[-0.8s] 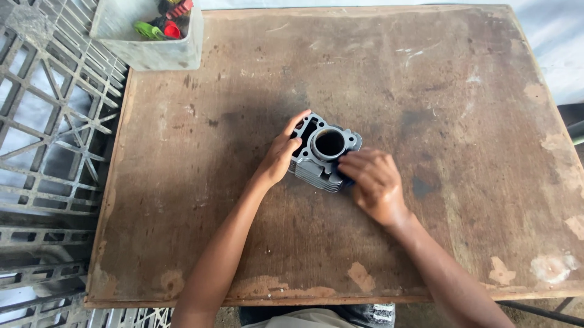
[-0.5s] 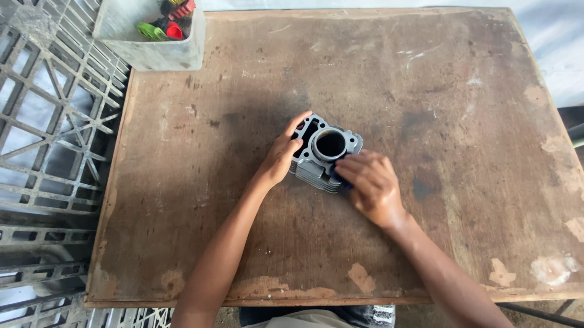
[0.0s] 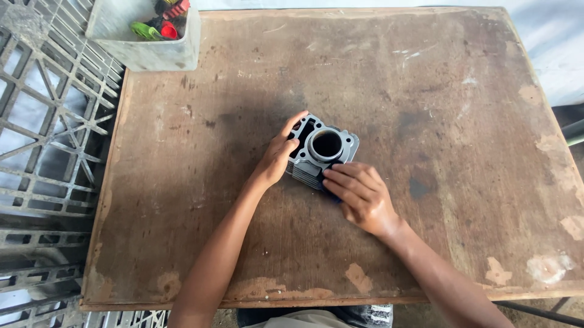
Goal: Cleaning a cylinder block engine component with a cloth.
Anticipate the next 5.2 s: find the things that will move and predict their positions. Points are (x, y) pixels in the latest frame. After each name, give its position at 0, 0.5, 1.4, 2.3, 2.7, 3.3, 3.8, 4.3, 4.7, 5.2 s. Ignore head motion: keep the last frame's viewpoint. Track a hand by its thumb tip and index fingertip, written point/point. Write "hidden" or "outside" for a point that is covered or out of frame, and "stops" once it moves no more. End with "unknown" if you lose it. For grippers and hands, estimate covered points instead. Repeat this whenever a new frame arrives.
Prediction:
dark blue cloth: (331, 178) (345, 168) (344, 171) (340, 167) (346, 162) (345, 162) (333, 176) stops
right hand: (343, 190)/(323, 183) (355, 170)/(337, 164) (356, 173)/(336, 164) (355, 172)/(338, 167) (356, 162)/(340, 161) (353, 162)/(340, 161) (345, 175)/(327, 176) (347, 178)/(329, 176) (346, 175)/(326, 175) (349, 187)/(328, 176)

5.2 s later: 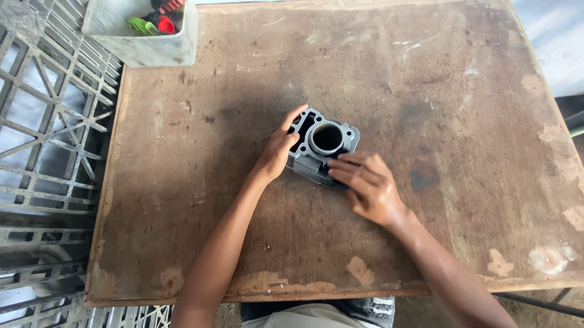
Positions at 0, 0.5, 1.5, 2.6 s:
dark blue cloth: (335, 169) (342, 161) (344, 160) (331, 173)
right hand: (351, 182)/(330, 171) (352, 169)/(338, 163) (359, 167)/(339, 162) (342, 188)/(325, 178)

